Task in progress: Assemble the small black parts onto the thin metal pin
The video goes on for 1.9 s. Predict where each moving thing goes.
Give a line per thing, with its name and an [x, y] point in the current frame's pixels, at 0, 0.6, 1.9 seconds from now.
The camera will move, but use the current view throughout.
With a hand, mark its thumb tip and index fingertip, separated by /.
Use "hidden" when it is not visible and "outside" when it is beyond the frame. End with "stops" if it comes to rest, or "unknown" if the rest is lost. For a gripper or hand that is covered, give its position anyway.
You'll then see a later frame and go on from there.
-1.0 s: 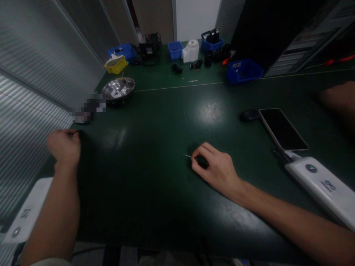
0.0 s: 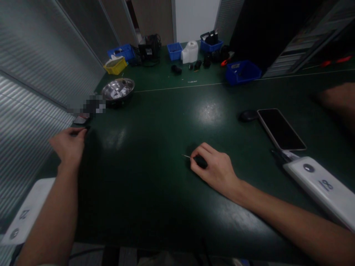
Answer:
black tool with thin metal pin: [200, 161] [199, 163] [195, 167]
small black plastic part: [79, 131] [169, 160] [172, 165]
left hand: [88, 129]/[84, 128] [173, 164]/[179, 162] [176, 166]/[184, 162]
right hand: [193, 160]/[193, 160] [192, 161]/[193, 161] [189, 166]/[188, 166]

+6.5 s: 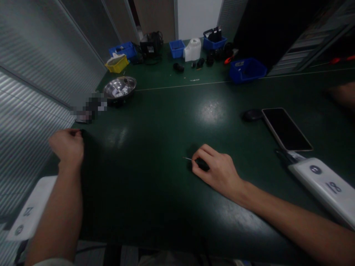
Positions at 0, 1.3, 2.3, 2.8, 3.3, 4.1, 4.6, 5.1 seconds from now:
small black plastic part: hidden [171, 160] [174, 163] [176, 161] [173, 160] [142, 133] [80, 132] [82, 132]

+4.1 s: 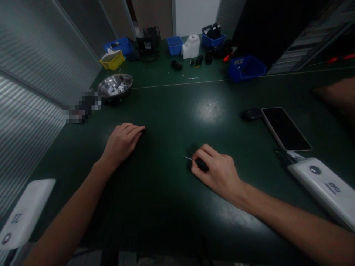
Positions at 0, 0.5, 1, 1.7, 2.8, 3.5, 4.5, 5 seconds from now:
small black plastic part: [139, 133] [73, 132] [75, 132] [140, 134] [174, 160] [174, 165] [170, 162] hidden
left hand: [140, 136]/[145, 128] [83, 131]/[77, 126] [81, 130]/[81, 130] [142, 138]/[143, 133] [173, 165]/[180, 162] [175, 169]/[183, 165] [169, 165]/[182, 155] [175, 167]/[187, 160]
right hand: [194, 162]/[194, 161] [194, 162]/[195, 162] [194, 162]/[194, 161] [195, 161]/[194, 160] [191, 164]/[190, 163] [189, 168]/[187, 166] [191, 163]/[191, 162] [193, 160]/[193, 159]

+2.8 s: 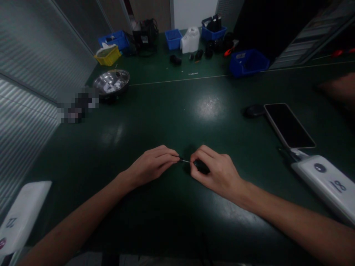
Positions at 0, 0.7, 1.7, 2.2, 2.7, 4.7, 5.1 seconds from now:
black tool with thin metal pin: [201, 166] [198, 168] [200, 165] [203, 161] stops
small black plastic part: [174, 160] [175, 165] [170, 162] hidden hidden hidden [63, 129]
left hand: [173, 165]/[181, 162] [176, 170]/[185, 165] [170, 165]/[183, 154] [175, 167]/[188, 160] [170, 163]/[182, 157] unknown
right hand: [193, 164]/[191, 163] [191, 168]/[189, 166] [192, 162]/[192, 161] [194, 160]/[194, 159] stops

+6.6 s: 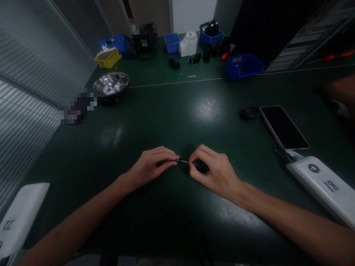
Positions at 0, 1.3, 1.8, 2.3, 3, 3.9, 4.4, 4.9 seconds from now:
small black plastic part: [167, 162] [168, 167] [137, 146] [113, 130] [84, 129] [70, 132] stops
left hand: [174, 165]/[181, 159] [172, 169]/[183, 161] [172, 171]/[183, 165] [120, 130]/[122, 125] [92, 127]/[90, 123] [77, 130]/[73, 126] [75, 131]/[71, 128] [74, 132]/[74, 130]

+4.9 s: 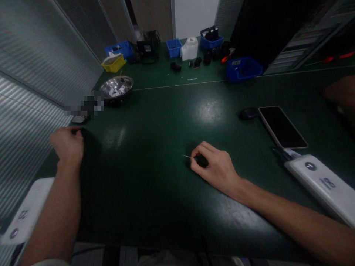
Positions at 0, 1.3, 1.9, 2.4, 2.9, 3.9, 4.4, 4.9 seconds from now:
black tool with thin metal pin: [200, 160] [198, 163] [196, 166] [199, 162] stops
small black plastic part: [78, 132] [169, 158] [170, 163] [169, 158] [169, 161] [72, 132] stops
left hand: [83, 131]/[82, 129] [174, 161]/[180, 154] [176, 165]/[183, 161] [172, 162]/[185, 153] [173, 164]/[183, 159] [82, 132]/[78, 128] [80, 129]/[82, 130] [79, 131]/[77, 130]
right hand: [194, 159]/[194, 158] [192, 160]/[191, 161] [189, 165]/[188, 163] [192, 159]/[191, 158] [192, 160]/[192, 160] [194, 159]/[194, 158] stops

